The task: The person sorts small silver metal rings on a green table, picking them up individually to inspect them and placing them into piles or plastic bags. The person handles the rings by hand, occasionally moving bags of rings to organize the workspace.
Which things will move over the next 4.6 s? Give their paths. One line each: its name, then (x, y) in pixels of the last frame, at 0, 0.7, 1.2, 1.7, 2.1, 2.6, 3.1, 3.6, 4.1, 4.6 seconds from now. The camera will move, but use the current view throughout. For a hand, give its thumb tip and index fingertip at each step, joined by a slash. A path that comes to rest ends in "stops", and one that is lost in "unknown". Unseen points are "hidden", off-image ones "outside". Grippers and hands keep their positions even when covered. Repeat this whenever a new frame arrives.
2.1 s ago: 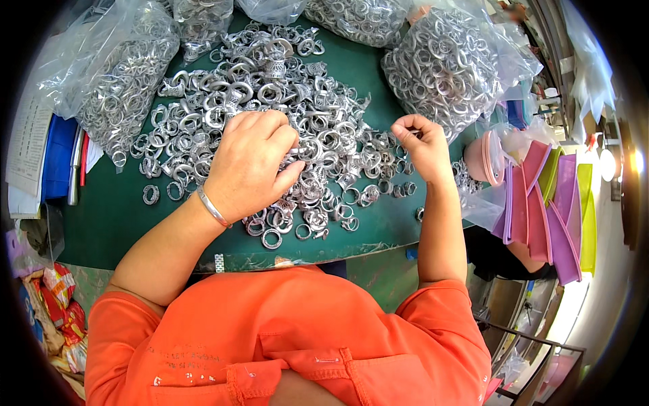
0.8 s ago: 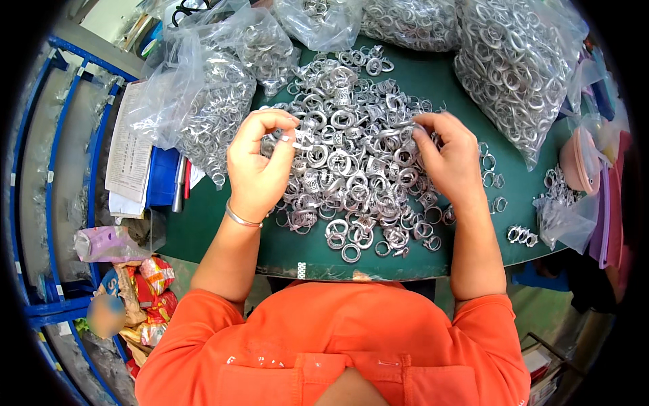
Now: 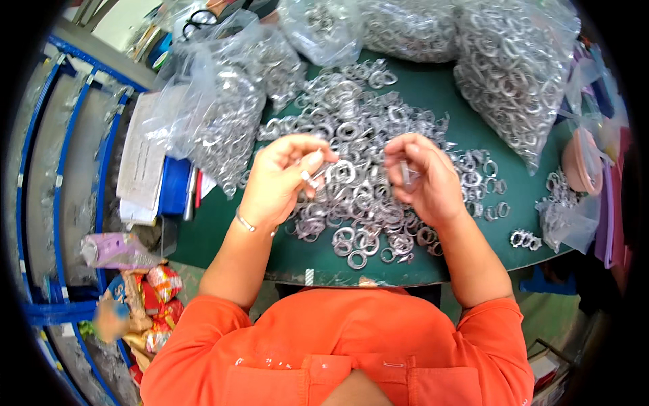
silver metal ring: (310, 178) (299, 168) hidden hidden hidden hidden hidden hidden hidden hidden
bunch of silver rings: hidden hidden hidden hidden hidden (386, 162) (427, 178) (410, 176) (425, 174) (387, 168)
left hand: (315, 156)/(320, 146) (289, 168)/(289, 155) (253, 33)/(244, 33) (259, 36)/(258, 25) (348, 134)/(331, 133) (364, 139)/(369, 144) (319, 139)/(313, 124) (347, 151)/(355, 147) (314, 122)/(308, 115) (338, 128)/(333, 121)
right hand: (398, 155)/(387, 155) outside (442, 138)/(441, 132) (432, 138)/(427, 135) (426, 143)/(420, 141) (395, 160)/(389, 144) (425, 157)/(415, 147) (386, 177)/(386, 145) (439, 148)/(420, 145) (382, 173)/(384, 152)

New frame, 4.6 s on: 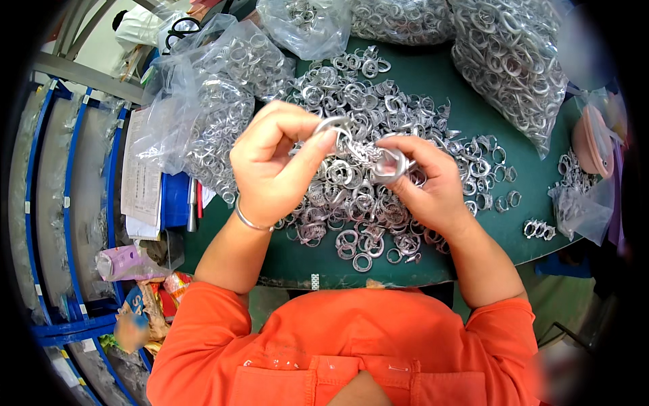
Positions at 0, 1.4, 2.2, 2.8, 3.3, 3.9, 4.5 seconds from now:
bunch of silver rings: (388, 164) (413, 182) (470, 154) (458, 174) (476, 179) (455, 137) hidden
left hand: (329, 127)/(324, 120) (358, 191)/(355, 188) (392, 245)/(405, 216) (394, 244)/(405, 216) (392, 242)/(403, 217) (397, 246)/(407, 218) (397, 246)/(406, 219)
right hand: (384, 170)/(384, 148) (400, 190)/(403, 171) (478, 138)/(468, 129) (439, 175)/(442, 169) (472, 154)/(468, 145) (454, 128)/(462, 132) unknown

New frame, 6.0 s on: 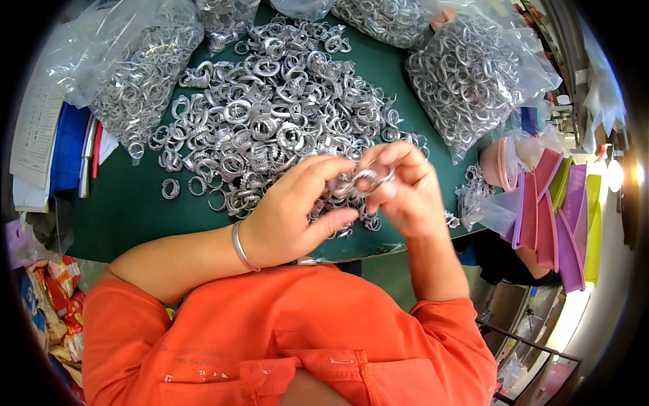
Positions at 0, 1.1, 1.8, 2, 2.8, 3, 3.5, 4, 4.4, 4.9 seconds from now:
tangled silver rings: (361, 181) (328, 189) (324, 207) (322, 208) hidden hidden hidden hidden hidden hidden
bunch of silver rings: hidden hidden hidden hidden (432, 155) (425, 156) (407, 158) (420, 150) (407, 161) (336, 180)
left hand: (345, 212)/(348, 170) (322, 206)/(330, 178) (319, 218)/(329, 191) (317, 217)/(323, 185) (293, 176)/(307, 146) (297, 176)/(307, 149) (295, 176)/(307, 150) (296, 176)/(306, 152) (306, 185)/(313, 151) (318, 197)/(321, 169)
right hand: (385, 182)/(385, 157) (335, 203)/(342, 193) (334, 222)/(343, 219) (347, 209)/(354, 199) (438, 154)/(433, 144) (400, 166)/(404, 160) (396, 166)/(405, 150) (426, 133)/(417, 133) (412, 141)/(398, 146) (328, 189)/(332, 166)

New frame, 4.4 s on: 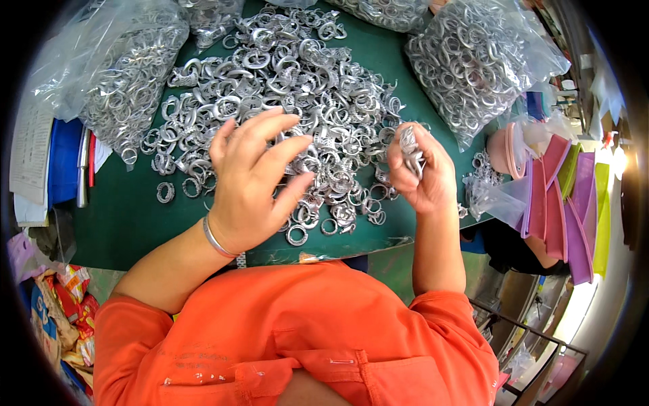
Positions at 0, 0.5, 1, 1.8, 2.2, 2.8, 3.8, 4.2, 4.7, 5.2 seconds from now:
bunch of silver rings: (411, 151) (334, 175) (373, 221) (410, 168) hidden hidden hidden hidden hidden hidden
left hand: (304, 182)/(308, 146) (316, 194)/(316, 164) (299, 194)/(300, 172) (292, 173)/(300, 158) (293, 172)/(299, 160) (298, 174)/(305, 163) (298, 173)/(307, 162) unknown
right hand: (416, 130)/(401, 135) (326, 186)/(330, 160) (382, 196)/(377, 208) (418, 153)/(402, 140) (563, 45)/(558, 45) (350, 146)/(358, 137) (371, 126)/(367, 112) (404, 106)/(404, 104) (371, 138)/(371, 125) (350, 134)/(351, 142)

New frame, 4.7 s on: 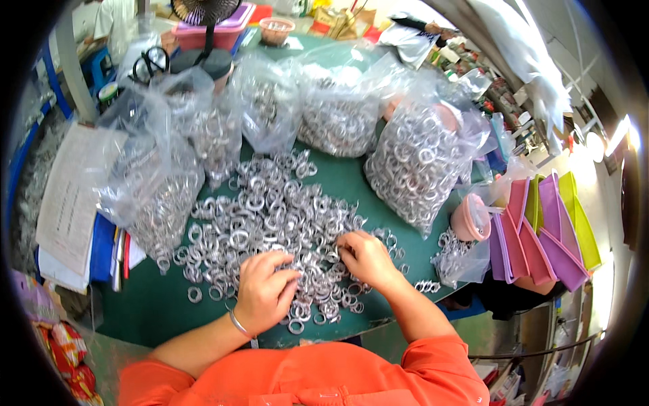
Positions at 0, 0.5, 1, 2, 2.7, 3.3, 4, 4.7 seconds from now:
bunch of patterned silver rings: hidden hidden hidden hidden hidden hidden (374, 222) (362, 213)
left hand: (292, 284)/(295, 275) (288, 282)/(293, 276) (282, 280)/(287, 275) (292, 280)/(295, 275) (309, 274)/(306, 257) (306, 277)/(300, 257) stops
right hand: (344, 249)/(342, 240) (326, 250)/(329, 255) (330, 247)/(330, 243) (408, 132)/(408, 124) (330, 259)/(342, 234) (344, 234)/(349, 226) (376, 221)/(371, 211) (367, 214)/(370, 209)

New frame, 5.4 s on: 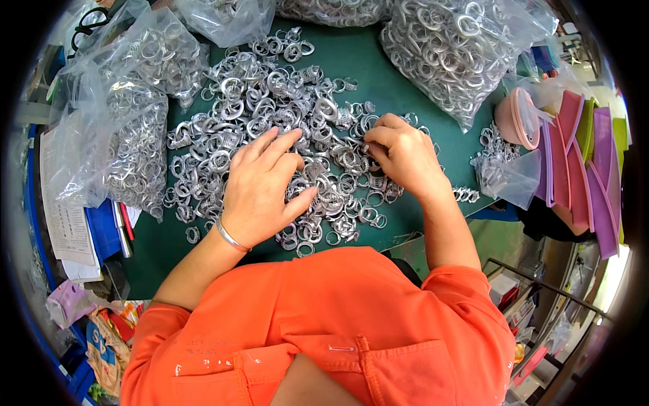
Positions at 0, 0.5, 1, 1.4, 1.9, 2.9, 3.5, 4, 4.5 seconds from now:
bunch of patterned silver rings: (417, 121) (445, 144) (412, 150) (424, 155) (441, 162) (402, 144) (399, 130) (430, 136) (408, 135)
right hand: (377, 145)/(369, 136) (456, 130)/(426, 107) (423, 127)/(406, 129) (385, 186)/(398, 187) (443, 144)/(428, 131) (401, 142)/(397, 131) (395, 125)/(389, 116) (440, 125)/(430, 116) (401, 140)/(405, 130)

